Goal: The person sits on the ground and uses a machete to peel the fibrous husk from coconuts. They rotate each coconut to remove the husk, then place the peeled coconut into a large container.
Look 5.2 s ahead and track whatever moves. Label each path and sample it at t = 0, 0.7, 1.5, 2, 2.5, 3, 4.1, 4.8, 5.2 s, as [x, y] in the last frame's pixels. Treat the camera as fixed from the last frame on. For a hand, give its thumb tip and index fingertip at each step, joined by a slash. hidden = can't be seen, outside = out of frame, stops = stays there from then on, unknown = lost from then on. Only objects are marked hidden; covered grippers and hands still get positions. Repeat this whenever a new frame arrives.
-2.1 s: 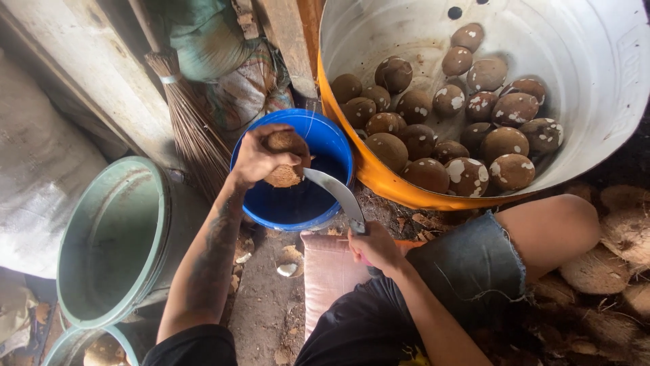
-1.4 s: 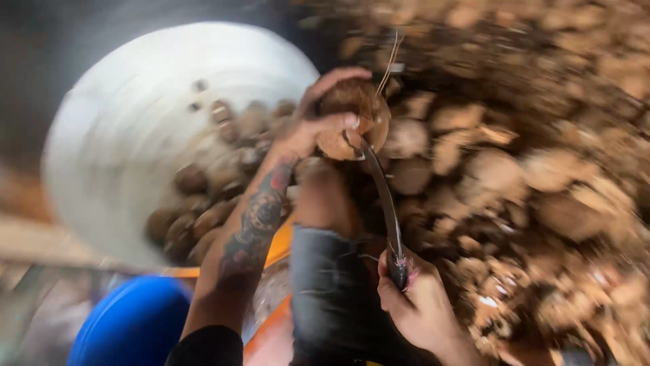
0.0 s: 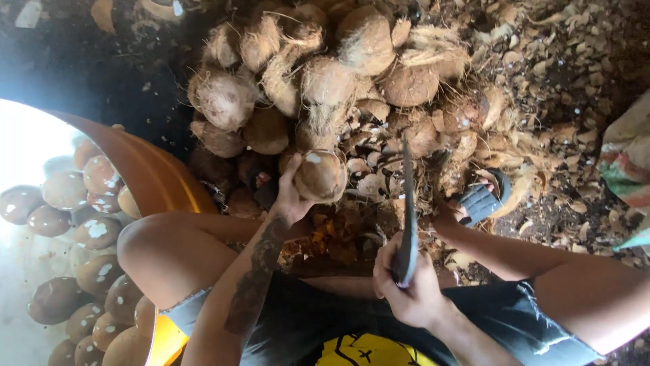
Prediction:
brown coconut: [320, 176] [319, 180] [320, 182] [315, 178] [317, 189] [316, 179] stops
curved machete: [409, 219] [416, 267] [361, 223] [373, 238] [423, 294] [413, 281] [342, 210] [362, 223] [394, 217]
left hand: [295, 154]/[321, 154] [301, 155]/[311, 154] [304, 164]/[321, 159] [295, 164]/[314, 159] [303, 163]/[316, 164] [300, 155]/[317, 165] [299, 157]/[313, 159] [301, 157]/[318, 159] [295, 159]/[313, 157]
right hand: [374, 267]/[388, 270] [371, 273]/[372, 272] [364, 260]/[363, 259] [373, 261]/[373, 294] [374, 278]/[375, 280] [365, 278]/[364, 271] [352, 265]/[355, 246] [371, 259]/[371, 265] [381, 260]/[378, 263]

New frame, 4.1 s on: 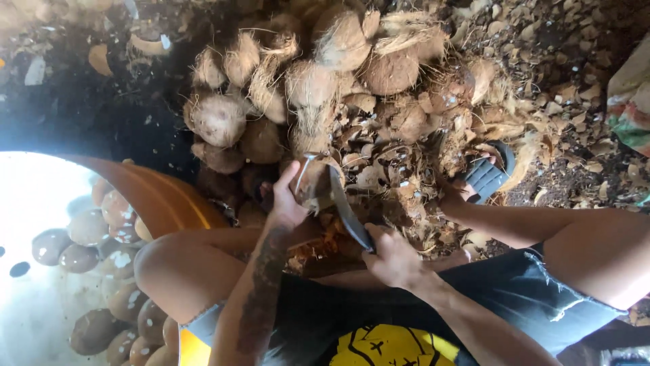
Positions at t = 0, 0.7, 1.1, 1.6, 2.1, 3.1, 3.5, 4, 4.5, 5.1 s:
curved machete: [345, 210] [363, 219] [391, 208] [377, 214] [381, 218] [358, 212] [472, 236] [402, 233] [387, 217] [394, 218]
left hand: [297, 165]/[312, 165] [299, 164]/[316, 164] [294, 167]/[311, 163] [306, 171]/[317, 184] [280, 167]/[300, 158] [303, 170]/[305, 161] [301, 171]/[300, 160] [303, 172]/[306, 162] [287, 168]/[306, 163] [304, 169]/[320, 172]
right hand: [362, 262]/[363, 243] [377, 253]/[378, 259] [384, 251]/[382, 255] [377, 251]/[374, 255] [378, 251]/[377, 259] [376, 246]/[375, 240] [376, 254]/[378, 263] [373, 271]/[371, 278] [379, 250]/[377, 249] [379, 261]/[384, 268]

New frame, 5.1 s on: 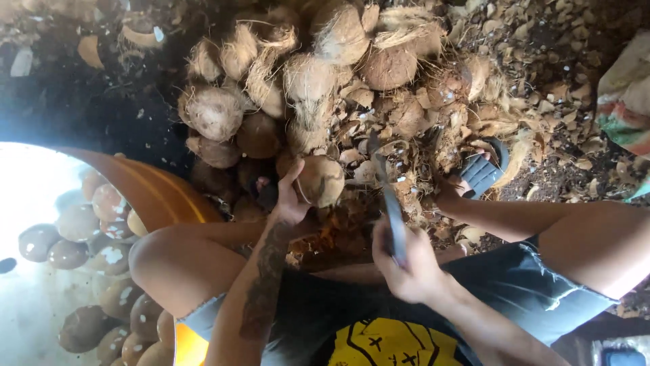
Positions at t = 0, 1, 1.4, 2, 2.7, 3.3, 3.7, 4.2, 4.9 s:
brown coconut: [319, 181] [314, 181] [311, 190] [311, 185] [320, 191] [311, 167] [316, 172] [307, 172] [316, 176]
curved machete: [391, 206] [377, 203] [371, 215] [366, 214] [372, 203] [371, 200] [371, 210] [363, 217] [361, 205]
left hand: [299, 159]/[315, 163] [297, 158]/[305, 157] [294, 164]/[305, 165] [294, 154]/[312, 158] [309, 166]/[323, 168] [289, 154]/[302, 142] [295, 156]/[309, 148] [285, 155]/[299, 146] [295, 164]/[310, 156]
right hand: [376, 249]/[380, 256] [375, 241]/[378, 241] [372, 245]/[369, 245] [371, 243]/[371, 243] [370, 253]/[373, 252] [369, 240]/[368, 236] [363, 238]/[363, 243] [352, 243]/[352, 240] [363, 250]/[363, 248]

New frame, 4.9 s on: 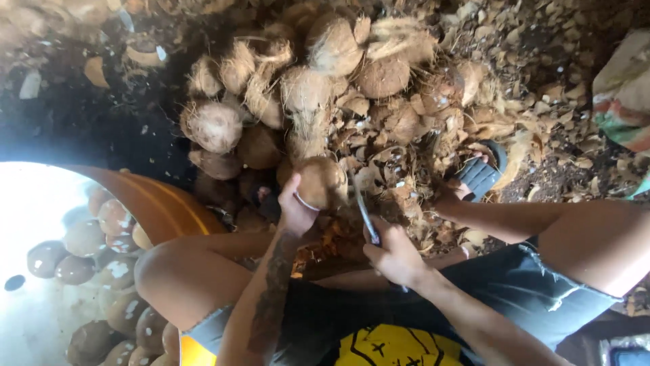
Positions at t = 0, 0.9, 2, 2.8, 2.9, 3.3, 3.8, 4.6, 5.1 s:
brown coconut: [319, 184] [309, 179] [310, 185] [314, 187] [317, 188] [310, 186] [308, 188] [331, 200] [311, 184]
curved machete: [365, 210] [348, 210] [355, 212] [387, 206] [427, 219] [365, 209] [362, 208] [417, 231] [379, 208]
left hand: [298, 173]/[313, 165] [287, 164]/[305, 161] [287, 165]/[304, 164] [295, 163]/[309, 164] [298, 167]/[316, 172] [285, 164]/[304, 163] [281, 165]/[300, 164] [324, 188]/[340, 187] [281, 176]/[304, 161]
right hand: [367, 256]/[368, 254] [370, 259]/[368, 256] [358, 253]/[363, 233] [382, 244]/[383, 243] [384, 251]/[394, 272] [369, 255]/[370, 237] [371, 253]/[370, 248] [379, 277]/[375, 270] [376, 252]/[377, 251]

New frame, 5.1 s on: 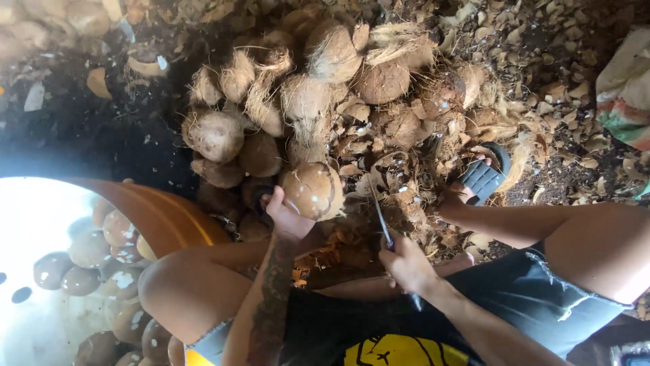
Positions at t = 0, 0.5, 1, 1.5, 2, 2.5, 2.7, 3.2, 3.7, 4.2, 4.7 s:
brown coconut: [312, 191] [319, 201] [316, 197] [309, 194] [307, 201] [316, 200] [318, 197] [327, 204] [325, 202] [320, 200] [319, 195]
curved machete: [381, 216] [372, 225] [354, 220] [363, 218] [386, 223] [360, 228] [374, 207] [382, 211] [358, 227] [405, 290] [448, 273]
left hand: [282, 183]/[305, 168] [298, 183]/[321, 172] [298, 175]/[320, 175] [282, 182]/[297, 174] [301, 208]/[278, 180] [299, 175]/[313, 175] [295, 174]/[310, 172] [318, 189]/[323, 185] [318, 187]/[322, 182] [314, 186]/[307, 195] [308, 186]/[314, 178]
right hand: [377, 260]/[378, 259] [377, 254]/[378, 246] [365, 263]/[367, 262] [353, 287]/[362, 278] [380, 253]/[378, 254] [368, 262]/[366, 256] [378, 255]/[376, 252] [388, 246]/[388, 248] [372, 274]/[371, 264] [373, 283]/[370, 282] [401, 280]/[395, 288]

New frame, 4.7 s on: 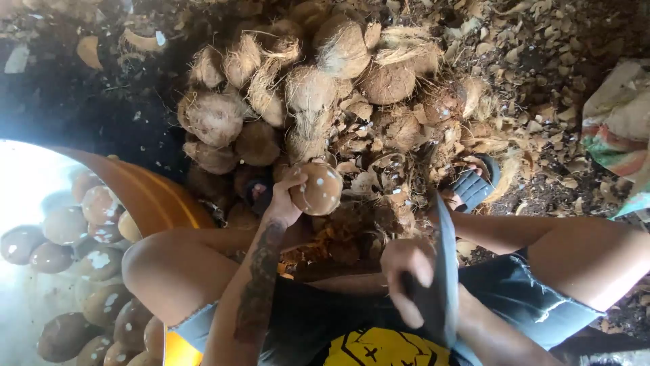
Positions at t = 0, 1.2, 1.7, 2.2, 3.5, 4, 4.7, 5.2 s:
curved machete: [445, 269] hidden [362, 211] [352, 221] [343, 217] [402, 307] [360, 236] [334, 209]
left hand: [305, 179]/[311, 171] [281, 168]/[304, 166] [301, 175]/[316, 171] [299, 175]/[309, 164] [290, 164]/[306, 169] [291, 161]/[306, 166] stops

